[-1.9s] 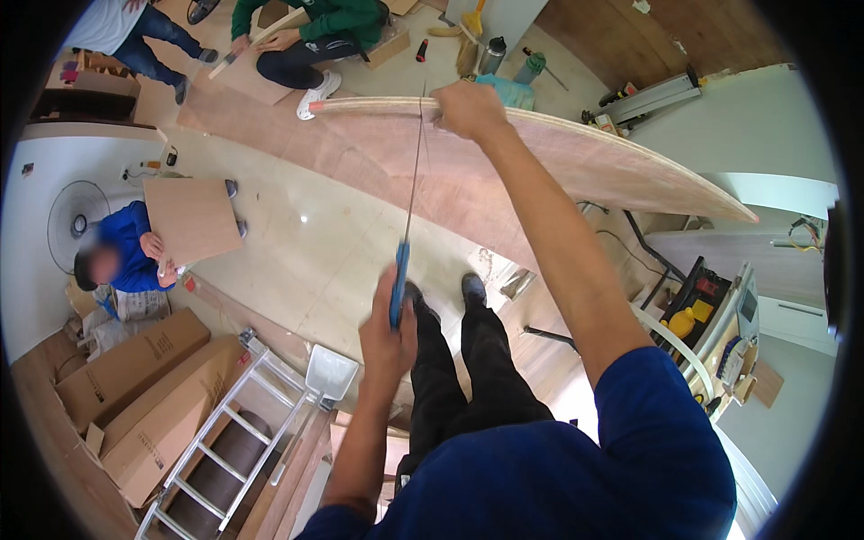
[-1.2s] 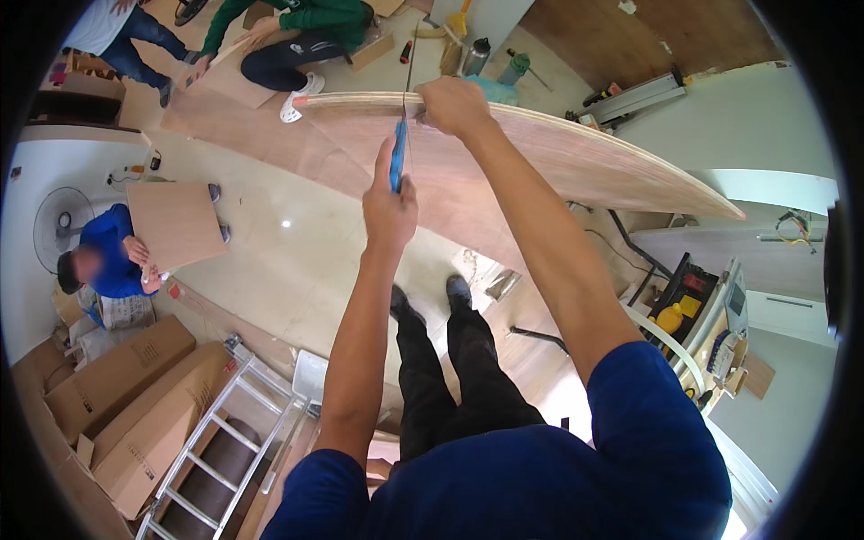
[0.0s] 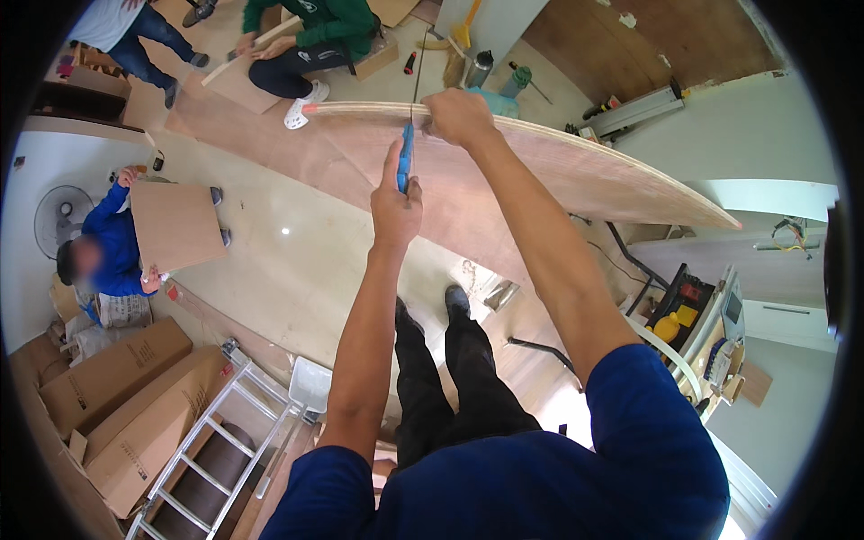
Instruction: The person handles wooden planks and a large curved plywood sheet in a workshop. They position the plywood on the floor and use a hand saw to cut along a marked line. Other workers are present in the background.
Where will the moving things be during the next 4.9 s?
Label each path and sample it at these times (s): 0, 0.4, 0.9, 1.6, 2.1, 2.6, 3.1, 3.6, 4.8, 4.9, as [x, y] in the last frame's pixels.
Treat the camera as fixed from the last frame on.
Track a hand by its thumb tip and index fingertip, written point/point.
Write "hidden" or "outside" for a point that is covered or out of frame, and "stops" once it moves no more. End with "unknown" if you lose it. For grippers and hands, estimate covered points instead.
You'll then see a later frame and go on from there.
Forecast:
hand saw with blue handle: [409, 130] [391, 261] [390, 261] [421, 136] [407, 193] [414, 186] [412, 196] [411, 196] [396, 221] [399, 196]
left hand: [412, 189]/[396, 152] [394, 303]/[371, 261] [397, 308]/[374, 267] [429, 182]/[404, 151] [420, 243]/[393, 205] [439, 234]/[408, 194] [449, 258]/[419, 207] [430, 265]/[404, 224] [401, 293]/[379, 254] [404, 267]/[385, 228]
right hand: [436, 126]/[433, 118] [432, 131]/[435, 117] [433, 129]/[435, 114] [435, 127]/[442, 114] [435, 125]/[442, 109] [440, 107]/[442, 92] [441, 112]/[451, 90] [446, 125]/[448, 104] [432, 134]/[434, 119] [432, 134]/[434, 119]

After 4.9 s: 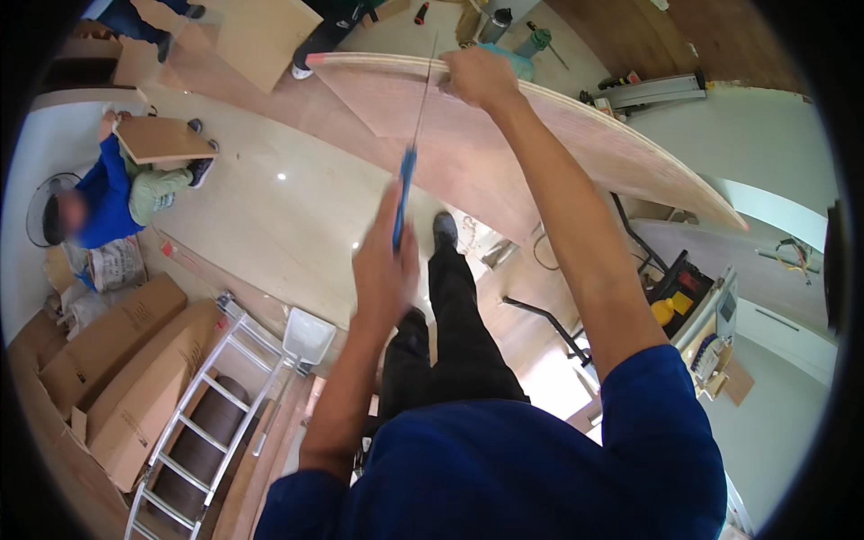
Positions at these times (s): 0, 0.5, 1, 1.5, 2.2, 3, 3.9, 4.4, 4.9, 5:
hand saw with blue handle: [412, 153] [405, 181] [398, 204] [394, 217] [413, 165] [420, 113] [416, 139] [411, 198] [403, 214] [413, 172]
left hand: [412, 227]/[395, 186] [405, 242]/[388, 199] [398, 264]/[381, 220] [399, 275]/[377, 231] [413, 225]/[395, 180] [419, 180]/[401, 140] [414, 201]/[400, 157] [412, 244]/[395, 199] [406, 273]/[386, 228] [414, 222]/[397, 178]

